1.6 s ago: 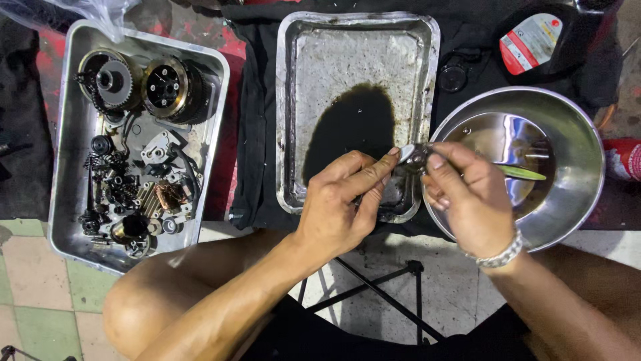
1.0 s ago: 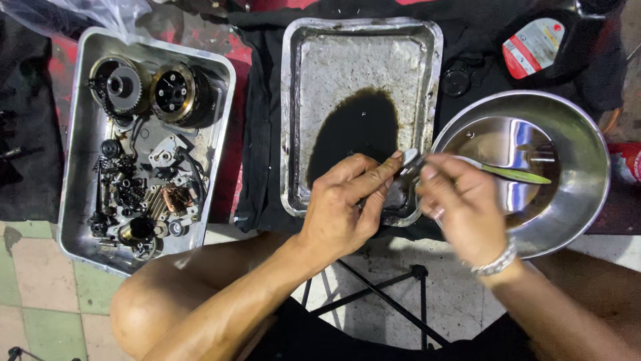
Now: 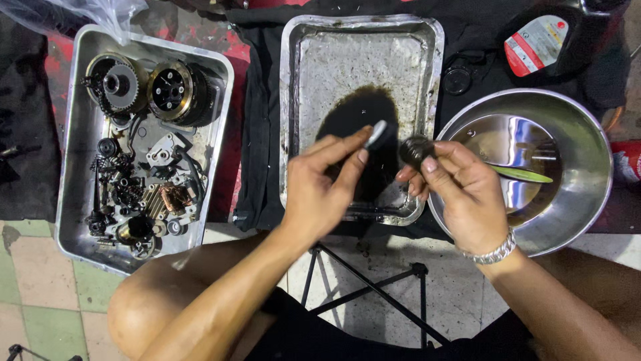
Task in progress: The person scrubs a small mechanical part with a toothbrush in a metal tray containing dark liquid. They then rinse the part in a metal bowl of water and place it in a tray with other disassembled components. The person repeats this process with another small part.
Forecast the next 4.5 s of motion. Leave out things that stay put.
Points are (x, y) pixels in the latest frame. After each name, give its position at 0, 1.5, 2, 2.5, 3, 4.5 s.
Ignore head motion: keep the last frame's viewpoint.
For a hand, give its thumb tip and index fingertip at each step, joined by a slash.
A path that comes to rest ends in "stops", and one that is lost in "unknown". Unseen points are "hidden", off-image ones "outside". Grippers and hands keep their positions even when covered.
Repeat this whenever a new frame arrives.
pale grey toothbrush: (343, 168) (372, 202) (374, 204) (369, 205) (371, 205) (374, 212)
left hand: (360, 157)/(365, 132) (388, 173)/(395, 140) (392, 175)/(397, 143) stops
right hand: (427, 164)/(415, 155) (414, 171)/(411, 159) stops

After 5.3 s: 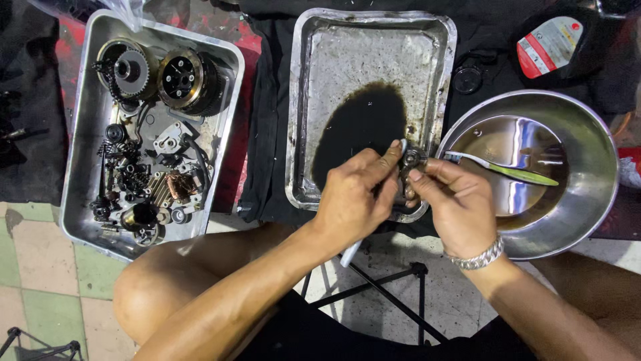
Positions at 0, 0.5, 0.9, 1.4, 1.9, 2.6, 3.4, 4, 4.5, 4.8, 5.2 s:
small dark metal lever part: (413, 162) (411, 168) (417, 160) (421, 154) (416, 161) (412, 161) (409, 154) (416, 153) (420, 155) (422, 152) (420, 146)
pale grey toothbrush: (375, 204) (377, 207) (380, 217) (382, 216) (369, 205) (364, 193) (370, 196) (370, 194) (361, 183) (360, 178) (361, 185)
left hand: (391, 178)/(400, 142) (394, 180)/(403, 146) (399, 191)/(408, 159) (403, 193)/(415, 162) (393, 176)/(401, 149) (381, 174)/(388, 139) (391, 185)/(402, 148) (385, 178)/(396, 140) (372, 170)/(391, 129) (376, 165)/(390, 126) (379, 172)/(393, 134)
right hand: (413, 178)/(407, 171) (411, 185)/(407, 176) (418, 174)/(415, 167) (427, 167)/(423, 162) (415, 179)/(418, 141) (434, 162)/(424, 146) (423, 166)/(421, 142) (439, 157)/(428, 138) (442, 154)/(428, 141) (442, 151)/(429, 138) (445, 149)/(439, 135)

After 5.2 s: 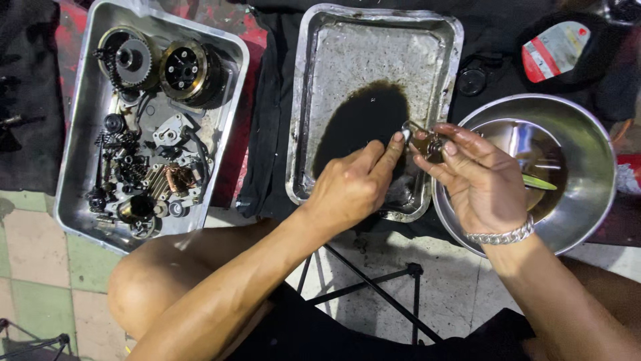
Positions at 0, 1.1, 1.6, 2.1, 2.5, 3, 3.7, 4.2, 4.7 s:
small dark metal lever part: (426, 142) (422, 157) (416, 153) (421, 156) (425, 162) (427, 154) (429, 154) (422, 160) (423, 168)
pale grey toothbrush: (366, 180) (359, 173) (381, 195) (381, 194) (371, 178) (380, 192) (383, 213) (383, 217) (380, 193)
left hand: (383, 168)/(400, 129) (385, 157)/(395, 125) (403, 190)/(423, 155) (400, 188)/(422, 155) (387, 168)/(406, 132) (397, 186)/(422, 155) (405, 187)/(418, 159) (407, 183)/(417, 158) (402, 184)/(424, 152)
right hand: (450, 146)/(444, 132) (413, 174)/(431, 137) (418, 172)/(443, 142) (418, 176)/(447, 140) (417, 175)/(451, 143) (421, 174)/(450, 140) (426, 167)/(449, 144) (416, 176)/(436, 152) (416, 181)/(442, 138)

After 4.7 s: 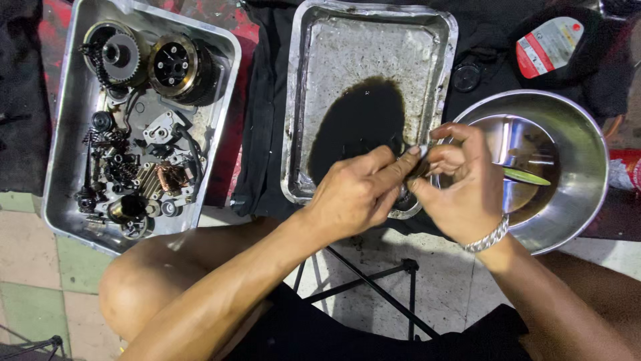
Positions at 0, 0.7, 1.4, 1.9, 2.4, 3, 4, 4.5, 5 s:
small dark metal lever part: (419, 164) (420, 165) (423, 153) (420, 171) (414, 165) (437, 174) (432, 163) (439, 163) (445, 175)
pale grey toothbrush: (376, 191) (376, 186) (373, 191) (351, 178) (354, 207) (374, 195) (363, 189) (351, 162) (371, 191)
left hand: (397, 181)/(420, 149) (393, 178)/(416, 149) (394, 186)/(417, 152) (387, 182)/(418, 166) (398, 175)/(411, 165) (398, 204)/(428, 183) (400, 194)/(416, 170) (379, 151)/(400, 117) (398, 179)/(425, 157)
right hand: (411, 178)/(438, 133) (413, 178)/(439, 133) (417, 169)/(447, 132) (421, 186)/(425, 142) (422, 173)/(422, 153) (435, 194)/(430, 155) (438, 161)/(437, 184) (446, 155)/(441, 186) (458, 163)/(426, 184)

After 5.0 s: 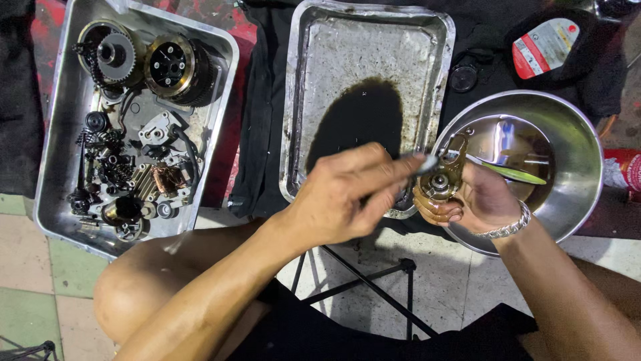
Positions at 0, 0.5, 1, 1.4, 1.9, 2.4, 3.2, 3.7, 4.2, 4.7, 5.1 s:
small dark metal lever part: (444, 176) (411, 149) (393, 125) (406, 134) (406, 140) (413, 144) (427, 152) (504, 167) (521, 174) (502, 175) (488, 150)
pale grey toothbrush: (372, 193) (325, 132) hidden hidden hidden hidden hidden (280, 158) stops
green and white toothbrush: (497, 168) (497, 168) (497, 168) (497, 168) (497, 168) (497, 168) (497, 168) (456, 167) (432, 154) (444, 129) (456, 141)
left hand: (398, 181)/(425, 158) (340, 123)/(354, 105) (347, 115)/(356, 102) (357, 106)/(354, 96) (358, 108)/(354, 95) (361, 113)/(357, 91) (363, 130)/(364, 113) (417, 151)/(420, 140) (430, 167)/(418, 161) (423, 141)/(430, 121) (441, 159)/(448, 134)
right hand: (456, 164)/(425, 185) (416, 152)/(415, 151) (389, 133)/(406, 132) (386, 140)/(387, 125) (397, 143)/(406, 128) (395, 127)/(403, 116) (449, 157)/(442, 140) (528, 160)/(507, 146) (547, 167)/(529, 153) (523, 165)/(510, 154) (501, 152)/(497, 148)

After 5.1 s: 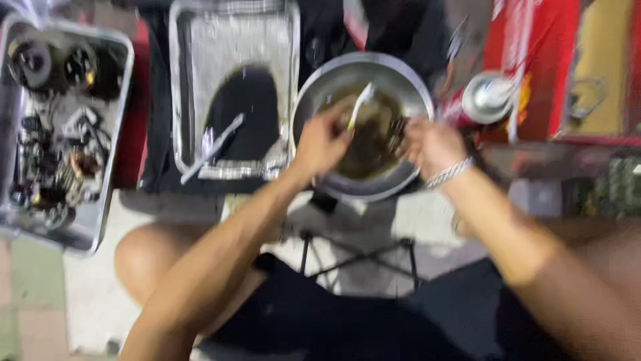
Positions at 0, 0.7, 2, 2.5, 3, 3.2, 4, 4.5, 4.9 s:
small dark metal lever part: (400, 134) (391, 124) (398, 137) (398, 138) (382, 135) (390, 129) (383, 133) (388, 127) (394, 128)
green and white toothbrush: (350, 123) (359, 160) (356, 170) (360, 177) (351, 186) (352, 179) (366, 172) (365, 168) (370, 171)
left hand: (351, 143)/(355, 122) (355, 160)/(366, 129) (344, 170)/(363, 136) (354, 164)/(366, 135) (356, 153)/(367, 150) (353, 147)/(363, 136) (355, 157)/(354, 130) (354, 153)/(355, 123) (358, 162)/(360, 131)
right hand: (409, 134)/(407, 132) (398, 128)/(394, 115) (399, 138)/(389, 148) (395, 142)/(386, 136) (391, 137)/(389, 121) (404, 123)/(395, 114) (393, 133)/(391, 120) (399, 127)/(396, 119) (405, 120)/(396, 118)

